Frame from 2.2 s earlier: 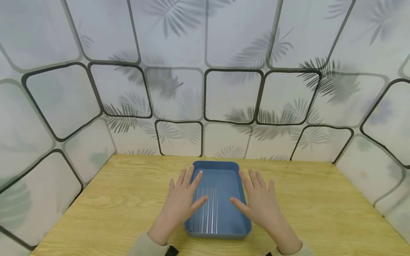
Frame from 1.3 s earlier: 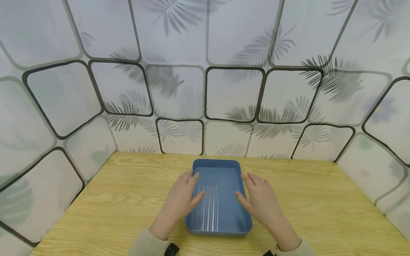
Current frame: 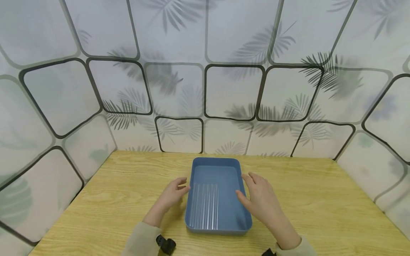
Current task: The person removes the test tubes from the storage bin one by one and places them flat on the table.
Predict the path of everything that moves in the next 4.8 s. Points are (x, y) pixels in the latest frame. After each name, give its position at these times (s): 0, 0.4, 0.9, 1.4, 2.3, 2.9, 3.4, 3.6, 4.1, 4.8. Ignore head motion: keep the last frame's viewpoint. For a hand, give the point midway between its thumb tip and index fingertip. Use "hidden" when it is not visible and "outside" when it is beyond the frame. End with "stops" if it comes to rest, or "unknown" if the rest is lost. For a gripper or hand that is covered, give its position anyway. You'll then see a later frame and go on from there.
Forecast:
right hand: (239, 184) (238, 184) (239, 183) (241, 181) (237, 182) (232, 188) (225, 196) (224, 197) (222, 199) (219, 202)

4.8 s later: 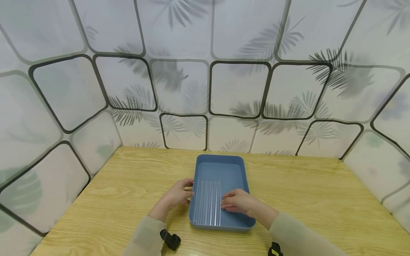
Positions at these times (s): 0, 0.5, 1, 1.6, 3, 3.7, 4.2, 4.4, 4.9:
clear test tube: (219, 203) (219, 203) (218, 203) (218, 202) (218, 201) (224, 186) (227, 186) (228, 186) (235, 182)
right hand: (223, 200) (222, 200) (220, 201) (217, 200) (219, 198) (223, 181) (227, 181) (228, 180) (235, 178)

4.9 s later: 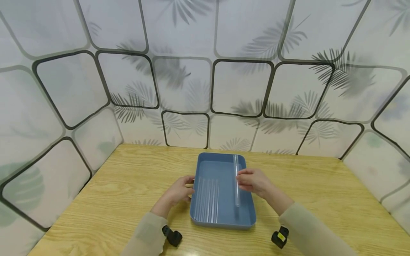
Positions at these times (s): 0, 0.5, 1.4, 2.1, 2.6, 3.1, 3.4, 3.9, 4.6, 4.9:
clear test tube: (236, 181) (246, 181) (254, 183) (255, 189) (256, 192) stops
right hand: (236, 176) (246, 176) (253, 180) (254, 185) (255, 188) (255, 190) stops

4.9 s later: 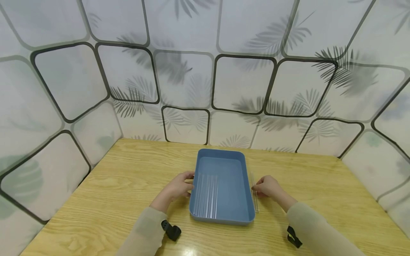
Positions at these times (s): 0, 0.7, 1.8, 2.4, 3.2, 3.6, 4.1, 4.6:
right hand: (254, 189) (254, 188) (251, 173) (245, 175) (240, 179) (234, 184) (226, 189) (222, 191)

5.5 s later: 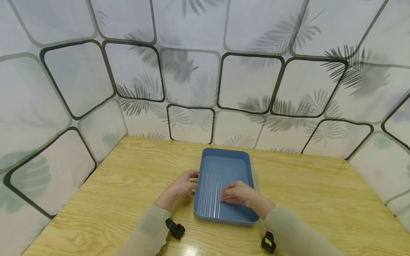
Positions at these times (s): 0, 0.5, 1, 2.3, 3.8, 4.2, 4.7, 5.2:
clear test tube: (218, 196) (218, 196) (218, 196) (218, 196) (223, 181) (225, 174) (230, 176) (240, 177)
right hand: (220, 193) (220, 193) (219, 193) (218, 194) (223, 177) (225, 170) (229, 171) (238, 172)

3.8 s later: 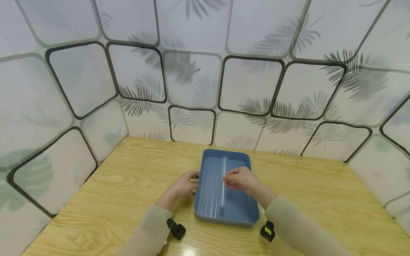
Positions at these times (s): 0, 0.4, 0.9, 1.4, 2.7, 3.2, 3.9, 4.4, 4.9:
clear test tube: (224, 182) (226, 175) (230, 177) (240, 177) (263, 181) (266, 185) (267, 190) (267, 193) (267, 194)
right hand: (223, 178) (225, 171) (229, 172) (239, 172) (262, 177) (264, 182) (266, 187) stops

